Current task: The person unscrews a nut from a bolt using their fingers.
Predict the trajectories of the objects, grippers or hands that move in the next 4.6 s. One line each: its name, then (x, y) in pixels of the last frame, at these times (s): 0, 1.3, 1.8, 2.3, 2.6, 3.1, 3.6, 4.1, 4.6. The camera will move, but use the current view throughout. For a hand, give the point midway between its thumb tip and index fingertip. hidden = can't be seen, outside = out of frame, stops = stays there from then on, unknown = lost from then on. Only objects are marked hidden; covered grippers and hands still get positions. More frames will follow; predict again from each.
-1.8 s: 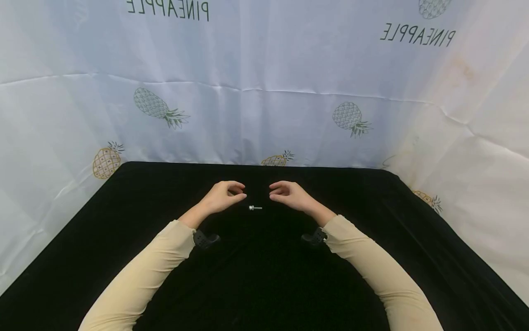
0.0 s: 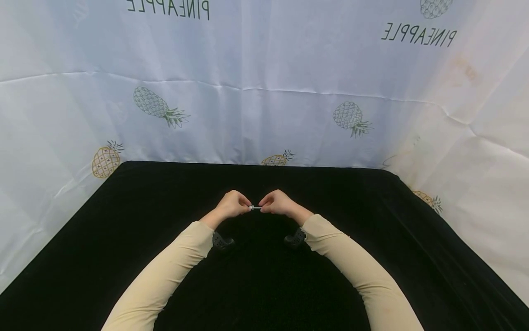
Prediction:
silver metal bolt: (255, 208) (263, 198) stops
small silver nut: (252, 208) (259, 198) (263, 195) stops
left hand: (249, 210) (256, 199) stops
right hand: (260, 210) (267, 200) (270, 198) (268, 196) (264, 198) stops

